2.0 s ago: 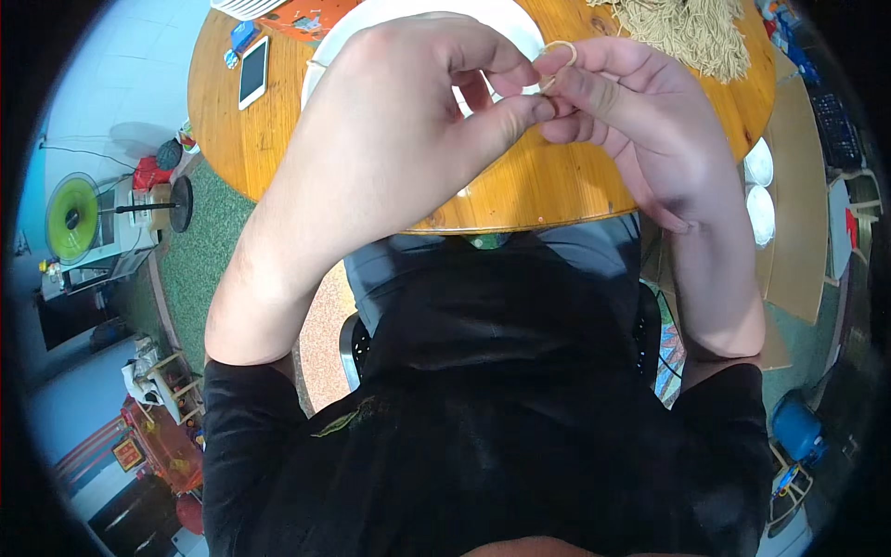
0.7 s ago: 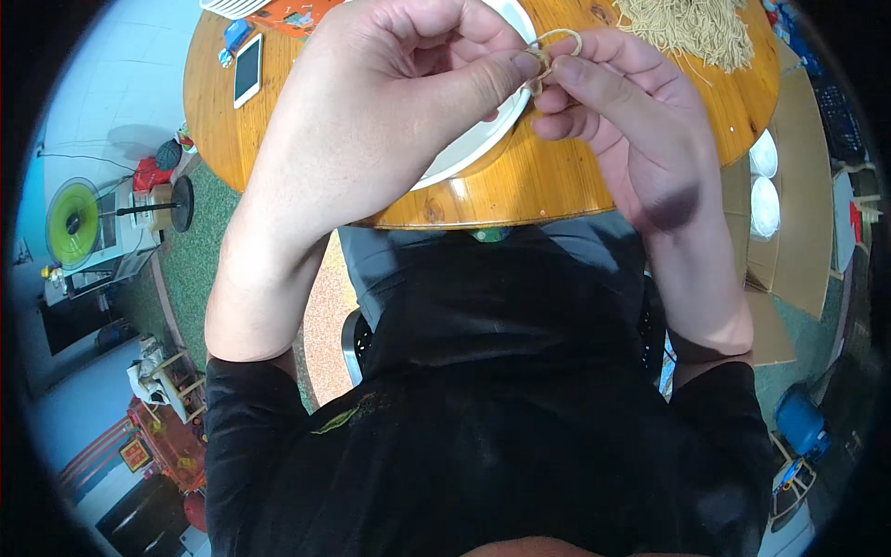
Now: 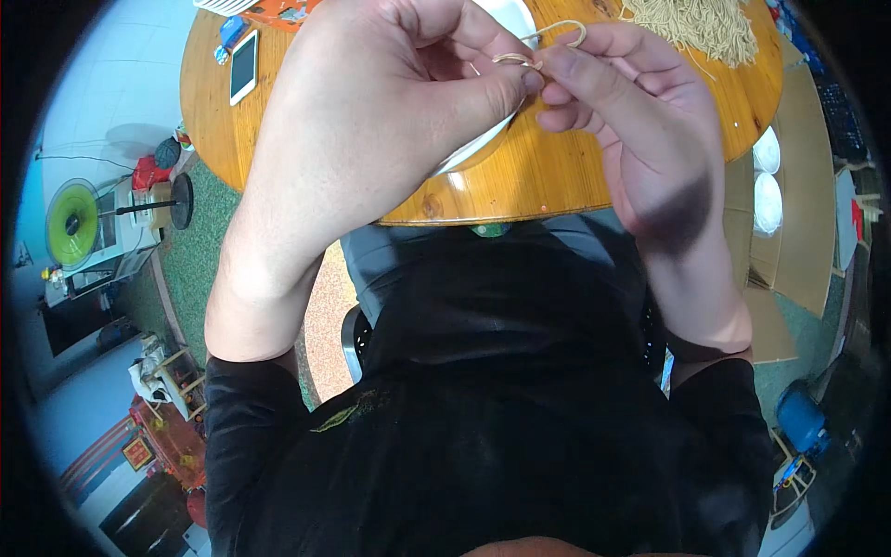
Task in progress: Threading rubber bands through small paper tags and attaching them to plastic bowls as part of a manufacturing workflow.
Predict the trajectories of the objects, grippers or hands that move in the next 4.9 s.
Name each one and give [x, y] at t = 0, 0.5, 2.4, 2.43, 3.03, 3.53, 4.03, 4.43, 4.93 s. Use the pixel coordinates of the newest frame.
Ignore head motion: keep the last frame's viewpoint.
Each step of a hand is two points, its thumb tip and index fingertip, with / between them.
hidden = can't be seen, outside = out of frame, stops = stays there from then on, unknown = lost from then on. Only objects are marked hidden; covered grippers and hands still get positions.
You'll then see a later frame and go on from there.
tan twine string: [537, 56] [536, 52] [551, 81] [550, 81] [547, 63] [565, 68] [553, 76] [562, 72] [564, 81]
left hand: [532, 92]/[519, 82] [557, 136]/[554, 130] [535, 77]/[540, 63] [535, 77]/[541, 62] [522, 71]/[534, 16] [524, 74]/[536, 25] [526, 84]/[539, 41] [555, 107]/[583, 64] [527, 80]/[540, 33]
right hand: [583, 64]/[556, 42] [549, 93]/[551, 49] [570, 64]/[581, 39] [570, 64]/[583, 40] [614, 96]/[660, 60] [565, 79]/[606, 25] [565, 91]/[593, 30] [556, 107]/[571, 47] [543, 85]/[582, 101]

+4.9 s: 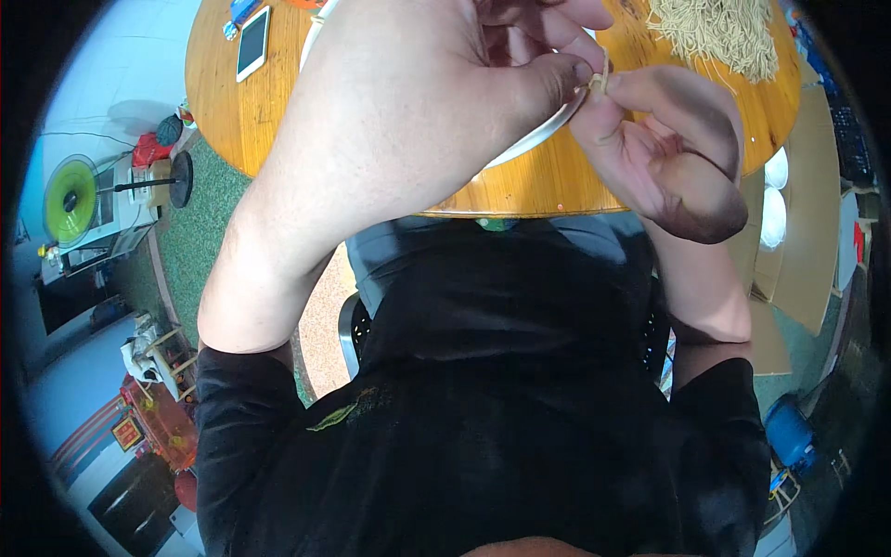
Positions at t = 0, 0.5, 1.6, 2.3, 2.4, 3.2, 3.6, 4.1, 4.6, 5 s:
orange paper bucket with white interior: [529, 139] [529, 139] [529, 139] [529, 139] [529, 139] [422, 0] [485, 123] outside hidden hidden
tan twine string: [599, 81] [602, 85] [608, 74] [600, 70] [600, 69] [558, 96] [347, 129] [407, 22] hidden hidden
left hand: [563, 75]/[581, 28] [576, 92]/[588, 26] [604, 99]/[639, 36] [564, 66]/[579, 20] [554, 67]/[571, 24] [598, 130]/[579, 82] [333, 138]/[291, 134] [394, 149]/[340, 111] [461, 123]/[433, 71] [446, 113]/[421, 79]
right hand: [573, 81]/[614, 103] [578, 95]/[599, 103] [599, 90]/[655, 133] [628, 88]/[685, 82] [633, 88]/[686, 90] [603, 98]/[673, 73] [635, 231]/[599, 42] unknown

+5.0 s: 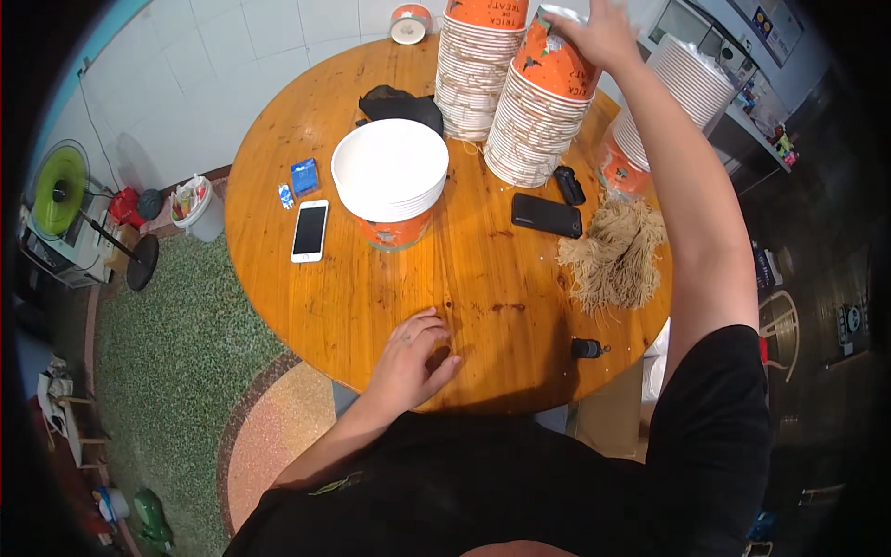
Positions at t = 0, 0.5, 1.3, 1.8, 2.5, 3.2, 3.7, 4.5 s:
orange paper bucket with white interior: [390, 164] [389, 164] [387, 148] [447, 130] [475, 334] [461, 287] [466, 294] [466, 294]
tan twine string: hidden hidden hidden hidden hidden [600, 312] [586, 323] [489, 374]
left hand: [457, 357]/[447, 335] [455, 355]/[445, 336] [448, 352]/[439, 328] [445, 345]/[435, 313] [383, 258]/[389, 242] [460, 344]/[460, 331] [455, 397]/[456, 386] [456, 379]/[462, 379]
right hand: [557, 22]/outside [395, 208]/[400, 195] [404, 165]/[411, 165] [508, 161]/[520, 160] [514, 367]/[511, 367] [604, 317]/[608, 320] [577, 343]/[578, 345] [491, 377]/[494, 361]

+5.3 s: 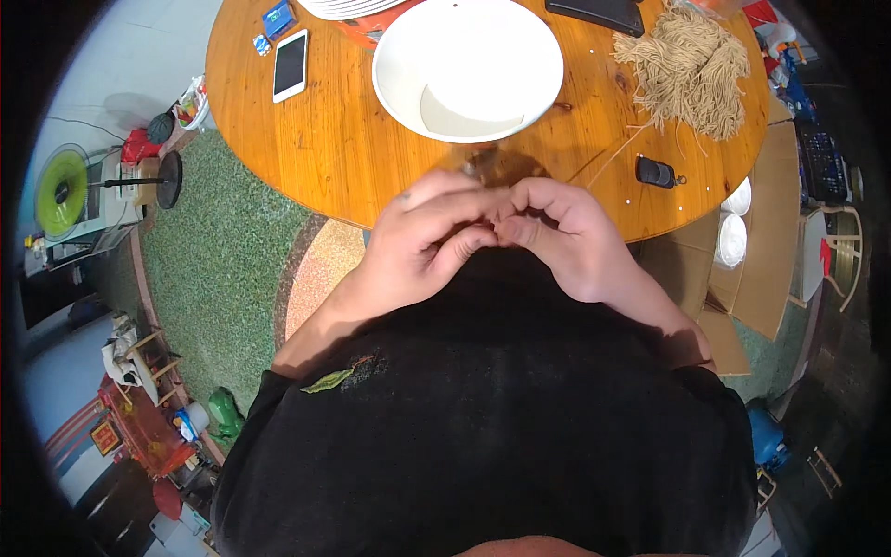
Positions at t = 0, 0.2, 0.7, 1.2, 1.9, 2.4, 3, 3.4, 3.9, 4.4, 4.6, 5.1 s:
orange paper bucket with white interior: [468, 70] [468, 70] [468, 70] [468, 73] [474, 72] [477, 70] [472, 57] [466, 55] [480, 67] [474, 77] [477, 77] [495, 79]
tan twine string: [592, 181] [600, 197] [499, 221] [510, 157] [515, 144] [509, 141] [516, 141] [509, 147] [523, 159] [514, 182] [521, 185] [540, 166]
left hand: [489, 232]/[496, 195] [488, 240]/[493, 225] [480, 220]/[473, 213] [487, 155]/[489, 132] [496, 154]/[496, 125] [493, 141]/[500, 100] [494, 130]/[499, 126] [488, 115]/[493, 113] [520, 136]/[518, 136] [502, 142]/[515, 127] [502, 145]/[522, 122] [518, 152]/[531, 130]
right hand: [504, 215]/[503, 221] [498, 230]/[495, 239] [500, 228]/[507, 226] [516, 164]/[521, 165] [518, 153]/[519, 154] [514, 148]/[513, 153] [517, 147]/[519, 151] [519, 169]/[525, 166] [521, 168]/[523, 164] [533, 189]/[538, 181] [554, 193]/[558, 188] [558, 173]/[569, 168]

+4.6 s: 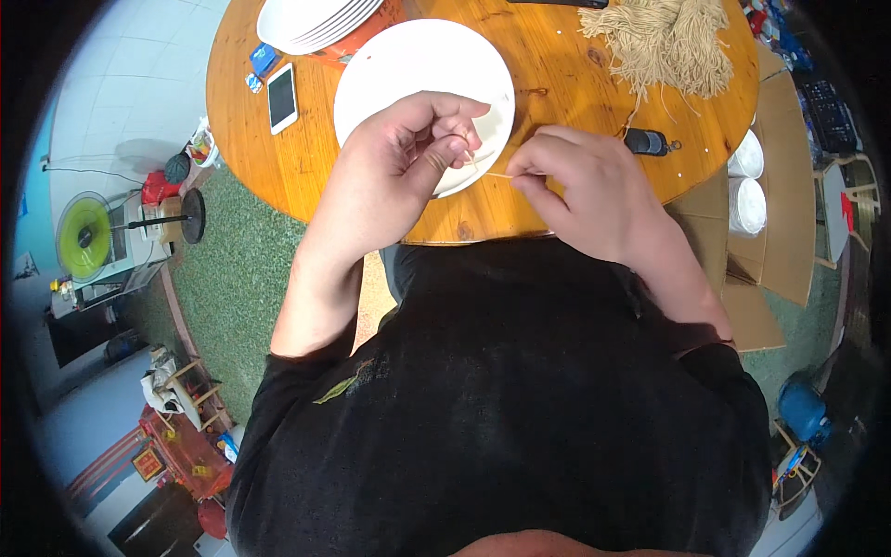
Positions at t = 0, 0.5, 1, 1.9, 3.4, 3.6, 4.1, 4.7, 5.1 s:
orange paper bucket with white interior: [425, 81] [436, 79] [458, 78] [481, 77] [484, 94] [484, 95] [485, 88] [483, 90] [492, 91]
tan twine string: [491, 174] [502, 152] [499, 151] [516, 145] [521, 154] [521, 156] [539, 158] [538, 161] [526, 159]
left hand: [464, 139]/[480, 113] [477, 142]/[486, 119] [478, 140]/[482, 115] [505, 157]/[507, 122] [513, 151]/[521, 111] [509, 146]/[520, 117] [519, 183]/[528, 152] [525, 160]/[524, 151] [510, 160]/[506, 153]
right hand: [529, 177]/[531, 171] [523, 155]/[528, 147] [513, 155]/[524, 140] [525, 138]/[531, 129] [525, 169]/[536, 154] [538, 156]/[545, 156] [554, 155]/[541, 156] [537, 177]/[546, 135] [553, 158]/[554, 148]

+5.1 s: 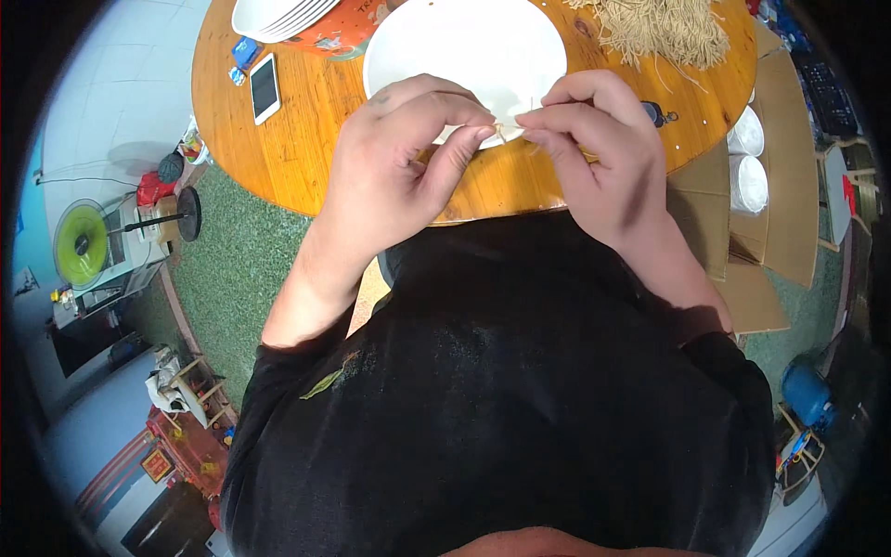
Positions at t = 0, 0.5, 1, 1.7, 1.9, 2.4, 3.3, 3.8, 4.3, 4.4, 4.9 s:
orange paper bucket with white interior: [466, 61] [467, 65] [456, 71] [458, 72] [458, 60] [456, 59] [451, 69] [440, 76] [453, 80] [453, 82] [435, 89]
tan twine string: [507, 131] [512, 126] [500, 125] [515, 113] [529, 97] [521, 122] [515, 104] [518, 104] [530, 75] [531, 80] [569, 80]
left hand: [489, 132]/[484, 125] [480, 167]/[476, 161] [482, 179]/[475, 174] [487, 177]/[481, 159] [503, 130]/[499, 105] [496, 123]/[485, 99] [488, 97]/[476, 75] [499, 117]/[515, 94] [478, 69]/[500, 41] [497, 75]/[508, 42] [560, 91]/[562, 61]
right hand: [537, 129]/[537, 117] [548, 95]/[544, 90] [526, 94]/[528, 76] [504, 165]/[505, 154] [508, 158]/[508, 153] [515, 157]/[515, 155] [529, 134]/[519, 123] [530, 137]/[520, 130] [537, 113]/[531, 105] [534, 108]/[526, 102] [534, 122]/[525, 116]

